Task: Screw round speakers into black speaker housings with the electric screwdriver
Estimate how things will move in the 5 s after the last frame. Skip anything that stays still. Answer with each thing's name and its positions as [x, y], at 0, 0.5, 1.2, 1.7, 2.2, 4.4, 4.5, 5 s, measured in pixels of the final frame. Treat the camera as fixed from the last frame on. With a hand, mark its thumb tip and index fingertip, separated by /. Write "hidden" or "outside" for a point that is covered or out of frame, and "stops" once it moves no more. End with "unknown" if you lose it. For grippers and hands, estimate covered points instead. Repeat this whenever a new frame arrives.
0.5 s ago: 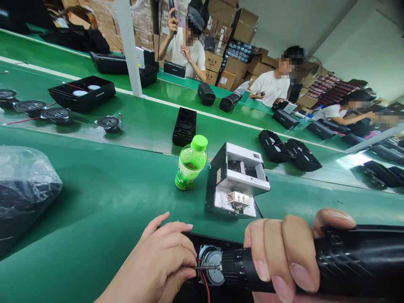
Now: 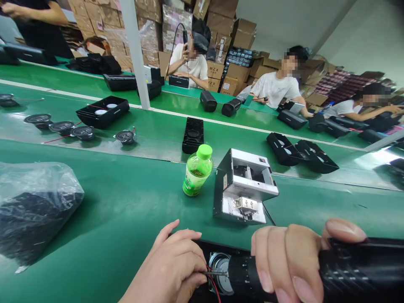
black electric screwdriver: [328, 274] [324, 265] [281, 236] [280, 280] hidden [292, 267] [291, 266] [294, 266]
black speaker housing: [218, 269] [211, 277] [210, 278] [203, 274] [203, 275] [204, 275] stops
left hand: [196, 266]/[197, 276] [182, 270]/[196, 250] [176, 276]/[193, 257] [182, 283]/[194, 260] [179, 284]/[196, 265] [176, 286]/[195, 269] [176, 287]/[195, 269] [180, 288]/[197, 269]
right hand: [329, 256]/[323, 257] [314, 242]/[287, 223] [315, 271]/[241, 216] [247, 268]/[225, 251] unknown

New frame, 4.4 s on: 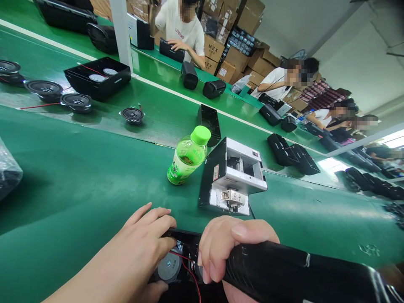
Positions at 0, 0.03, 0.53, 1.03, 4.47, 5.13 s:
black electric screwdriver: [294, 276] [293, 276] [298, 277] [292, 273] [251, 267] hidden
black speaker housing: [183, 265] [183, 265] [186, 266] [186, 266] [183, 265] [193, 260]
left hand: [152, 278]/[175, 259] [152, 279]/[175, 259] [156, 279]/[176, 259] [152, 280]/[175, 256] [155, 267]/[175, 255] [151, 263]/[174, 245]
right hand: [238, 236]/[218, 269] [239, 239]/[221, 267] [250, 247]/[223, 274] [244, 246]/[210, 279] outside/[189, 232] unknown

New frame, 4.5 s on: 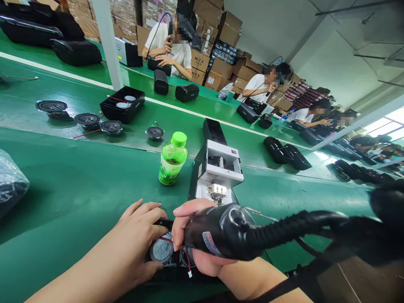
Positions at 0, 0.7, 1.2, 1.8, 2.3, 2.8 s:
black electric screwdriver: [215, 231] [327, 224] [295, 177] [271, 266] [244, 268] [205, 294]
black speaker housing: [177, 257] [186, 252] [181, 253] [184, 253] [182, 252] [183, 256]
left hand: [151, 260]/[169, 249] [148, 258]/[168, 240] [144, 256]/[160, 233] [149, 259]/[169, 242] [156, 259]/[166, 251] [154, 262]/[168, 252]
right hand: [244, 275]/[172, 215] outside/[292, 181] [338, 188]/[261, 159] [254, 244]/[240, 239] [229, 240]/[213, 278] [198, 290]/[184, 284]

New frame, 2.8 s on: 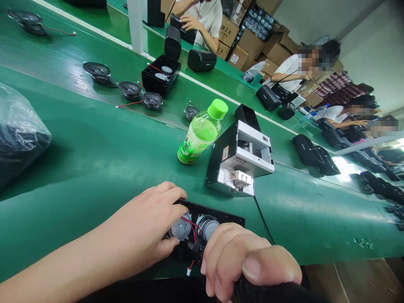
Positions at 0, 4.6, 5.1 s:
black speaker housing: [197, 233] hidden [196, 225]

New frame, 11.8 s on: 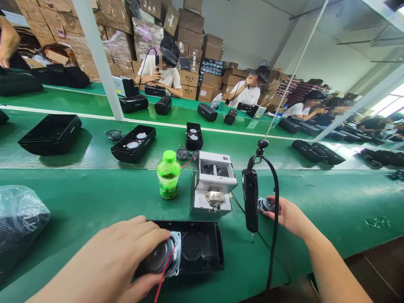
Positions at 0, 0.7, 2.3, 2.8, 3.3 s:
black speaker housing: [180, 247] [181, 255] [178, 253] [184, 255] [172, 252]
round speaker with red wire: [268, 205] [198, 247] [192, 244] [203, 242] [205, 241]
left hand: [143, 269]/[156, 243] [148, 267]/[168, 246] [144, 252]/[161, 245] [148, 251]/[168, 242] [184, 255]/[199, 240]
right hand: [261, 196]/[268, 199] [207, 265]/[188, 245] [184, 286]/[194, 255] [234, 275]/[233, 259] [242, 188]/[238, 182]

